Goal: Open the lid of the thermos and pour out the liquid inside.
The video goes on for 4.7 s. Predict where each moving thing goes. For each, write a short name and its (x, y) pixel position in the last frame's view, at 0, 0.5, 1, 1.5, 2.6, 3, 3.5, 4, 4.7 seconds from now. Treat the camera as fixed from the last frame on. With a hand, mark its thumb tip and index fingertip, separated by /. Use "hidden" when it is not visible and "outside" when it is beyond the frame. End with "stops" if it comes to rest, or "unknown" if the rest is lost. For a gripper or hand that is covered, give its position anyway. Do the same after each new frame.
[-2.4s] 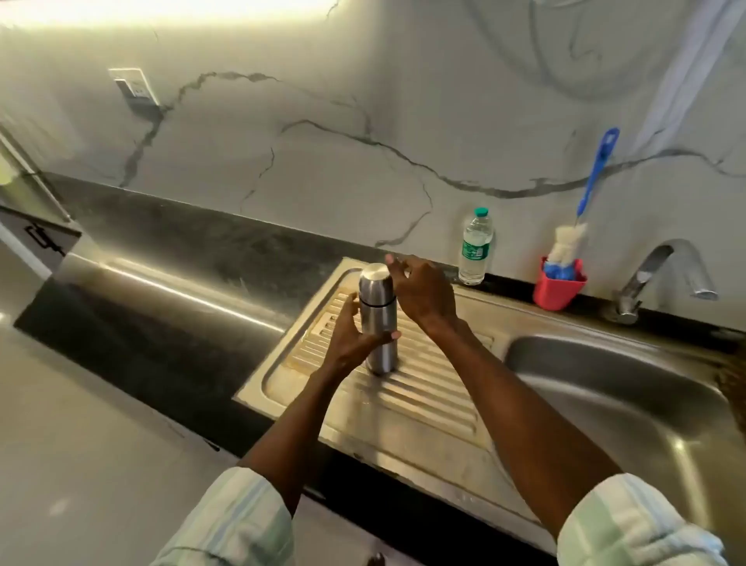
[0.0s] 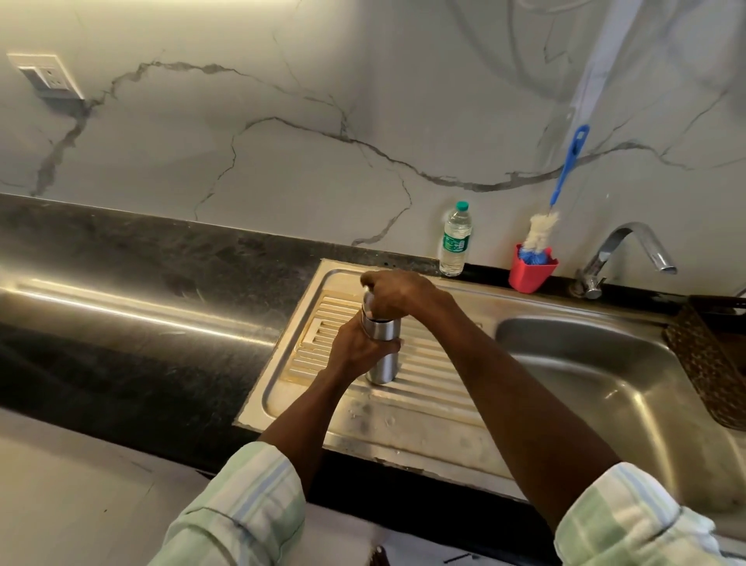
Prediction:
steel thermos cup lid: (377, 306) (374, 306) (371, 301) (370, 302) (431, 355) (441, 406) (440, 418) stops
right hand: (373, 299)/(364, 291) (368, 300)/(363, 286) (365, 307)/(367, 281) (363, 313)/(365, 282) (419, 363)/(444, 336) (430, 412)/(448, 380) (426, 431)/(449, 393) (373, 274)/(406, 279) (360, 295)/(383, 294)

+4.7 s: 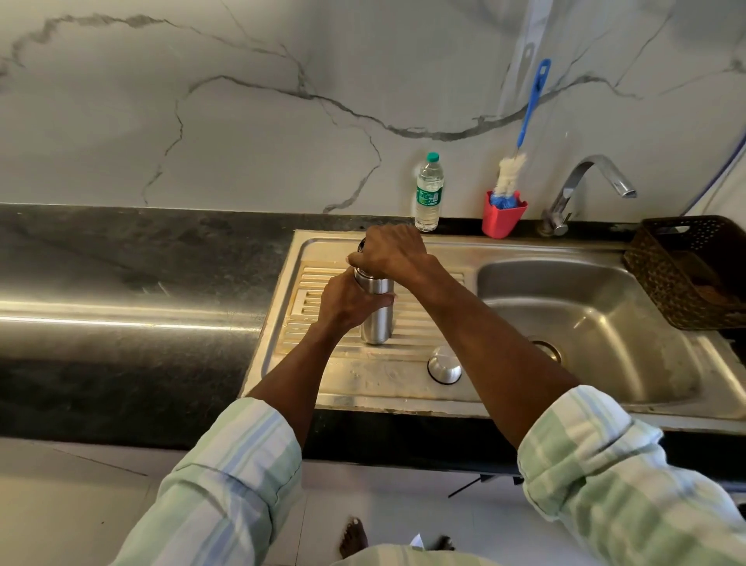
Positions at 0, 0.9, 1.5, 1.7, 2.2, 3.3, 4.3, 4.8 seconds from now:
black thermos stopper: (366, 249) (365, 253) (365, 253) (369, 255) (366, 250) (371, 247) (420, 308) (392, 367)
left hand: (394, 294)/(370, 279) (395, 298)/(371, 278) (395, 296)/(371, 277) (395, 296)/(369, 275) (396, 296)/(368, 276) (395, 296)/(366, 274) (383, 316)/(359, 289) (382, 316)/(357, 292)
right hand: (351, 253)/(373, 250) (368, 263)/(356, 247) (374, 259)/(355, 246) (375, 258)/(354, 263) (367, 264)/(356, 244) (354, 267)/(370, 227) (405, 319)/(417, 294) (390, 383)/(390, 347)

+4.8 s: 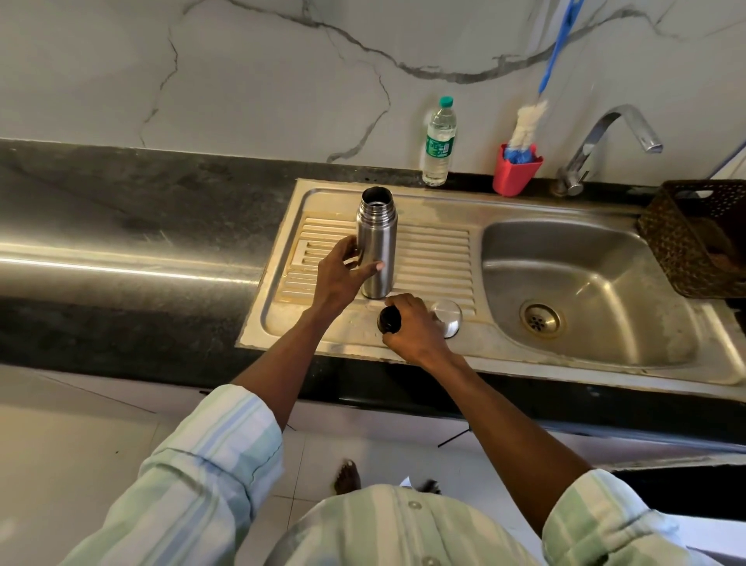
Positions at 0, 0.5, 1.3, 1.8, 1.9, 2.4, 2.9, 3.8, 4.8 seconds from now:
steel thermos body: (377, 246) (377, 247) (523, 211) (618, 265) (612, 275) (595, 305) (594, 322) (600, 325) (604, 306)
left hand: (383, 267)/(358, 242) (399, 259)/(362, 224) (556, 219)/(514, 197) (612, 283)/(597, 269) (569, 291)/(577, 285) (526, 309)/(517, 297) (519, 306)/(513, 294) (517, 310)/(511, 300) (517, 311)/(512, 301)
right hand: (387, 333)/(389, 299) (399, 292)/(403, 277) (509, 260)/(526, 229) (606, 292)/(623, 258) (604, 305)/(619, 268) (593, 328)/(601, 300) (592, 341)/(594, 313) (596, 338)/(596, 314) (595, 318)/(594, 294)

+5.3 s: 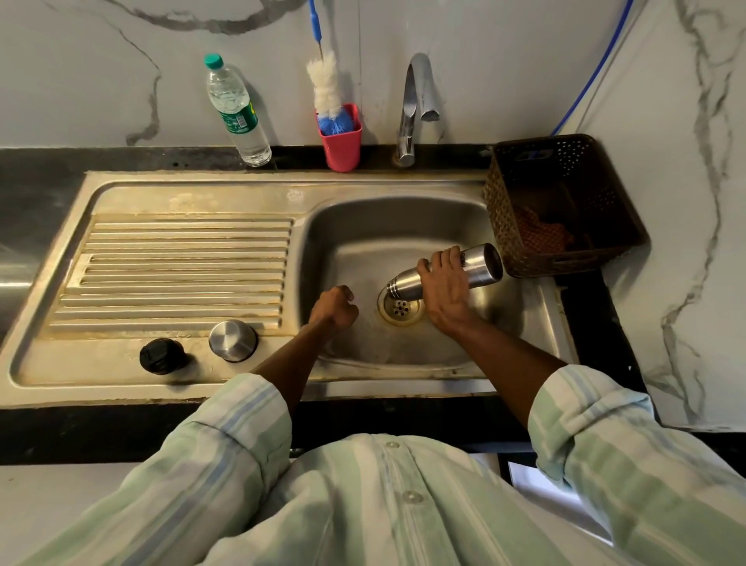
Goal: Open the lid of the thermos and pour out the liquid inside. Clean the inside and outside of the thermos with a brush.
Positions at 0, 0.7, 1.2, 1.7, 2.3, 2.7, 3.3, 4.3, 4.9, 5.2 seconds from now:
steel thermos body: (446, 273) (441, 268) (437, 271) (409, 272) (304, 260) (171, 232) (104, 224) (104, 228) stops
left hand: (349, 308)/(351, 297) (350, 306)/(352, 294) (350, 305)/(351, 292) (344, 296)/(344, 278) (279, 281)/(249, 228) (191, 267)/(159, 237) (132, 254)/(108, 232) (141, 270)/(76, 239) (257, 226)/(248, 227) (321, 200)/(291, 180)
right hand: (434, 298)/(430, 264) (432, 296)/(426, 259) (426, 296)/(426, 260) (407, 302)/(424, 268) (286, 230)/(296, 252) (220, 194)/(207, 253) (193, 260)/(179, 264) (206, 260)/(193, 270) (329, 221)/(318, 223) (382, 158)/(370, 155)

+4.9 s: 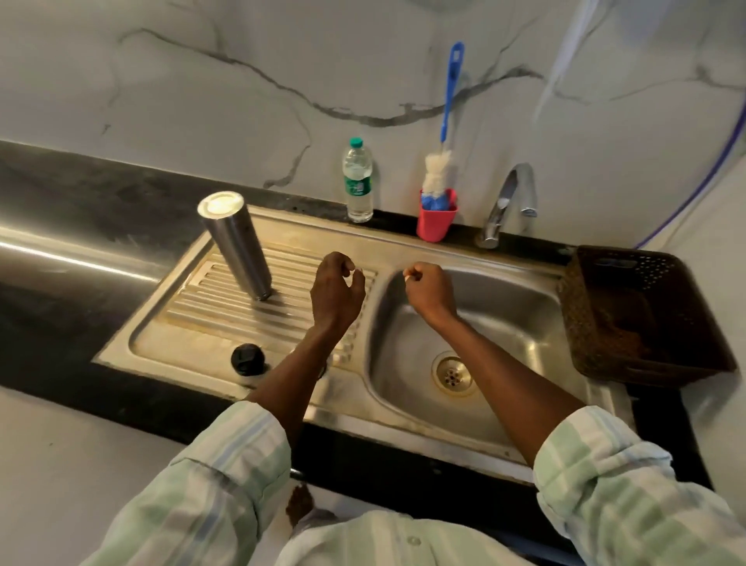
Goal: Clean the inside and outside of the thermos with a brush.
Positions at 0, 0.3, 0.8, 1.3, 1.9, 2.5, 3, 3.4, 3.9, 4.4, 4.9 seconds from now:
steel thermos body: (239, 247) (239, 247) (239, 247) (239, 247) (239, 247) (239, 247) (239, 247) (240, 245) (268, 224) (385, 234) (453, 234)
blue and white bottle brush: (443, 146) (443, 146) (443, 146) (437, 142) (465, 102) (420, 208) (336, 309) (328, 320) (356, 318) (492, 372) (539, 396)
left hand: (355, 271)/(349, 270) (410, 262)/(388, 240) (440, 226)/(408, 207) (440, 221)/(423, 196) (431, 226)/(412, 192) (352, 258)/(355, 247) (239, 274)/(198, 269) (262, 275)/(235, 256) (293, 244)/(275, 239) (397, 221)/(400, 240) (461, 230)/(467, 251)
right hand: (414, 280)/(403, 280) (471, 238)/(461, 234) (430, 178)/(452, 166) (426, 163)/(434, 161) (445, 126)/(458, 120) (419, 227)/(406, 219) (327, 307)/(331, 279) (320, 315)/(318, 295) (350, 301)/(355, 294) (474, 357)/(482, 336) (525, 375)/(519, 361)

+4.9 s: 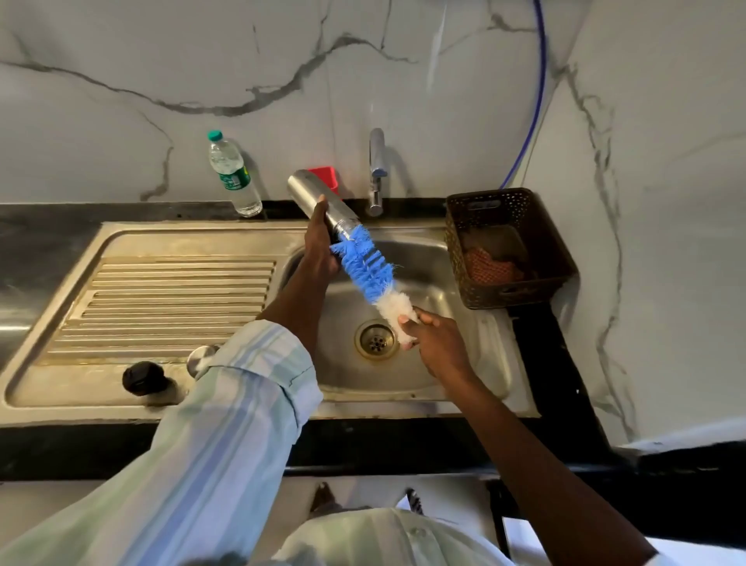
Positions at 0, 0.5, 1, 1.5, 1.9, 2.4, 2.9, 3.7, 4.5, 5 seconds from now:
steel thermos body: (325, 207) (305, 197) (336, 205) (332, 237) (337, 249) (324, 252) (330, 265) (336, 273) (339, 262) (336, 265)
blue and white bottle brush: (413, 335) (403, 331) (383, 319) (372, 318) (355, 313) (336, 307) (347, 316) (361, 319) stops
left hand: (329, 200)/(345, 220) (313, 191)/(322, 208) (345, 207)/(344, 219) (340, 233)/(342, 250) (336, 245)/(344, 260) (338, 252)/(343, 264) (353, 264)/(347, 275) (365, 267)/(355, 281) (351, 270)/(357, 279) (351, 269)/(353, 275)
right hand: (403, 320)/(400, 310) (399, 308)/(393, 303) (378, 294)/(374, 299) (358, 291)/(371, 310) (353, 308)/(342, 322) (341, 322)/(330, 334) (356, 325)/(346, 337) (358, 324)/(373, 329) (363, 314)/(352, 328) (365, 323)/(357, 327)

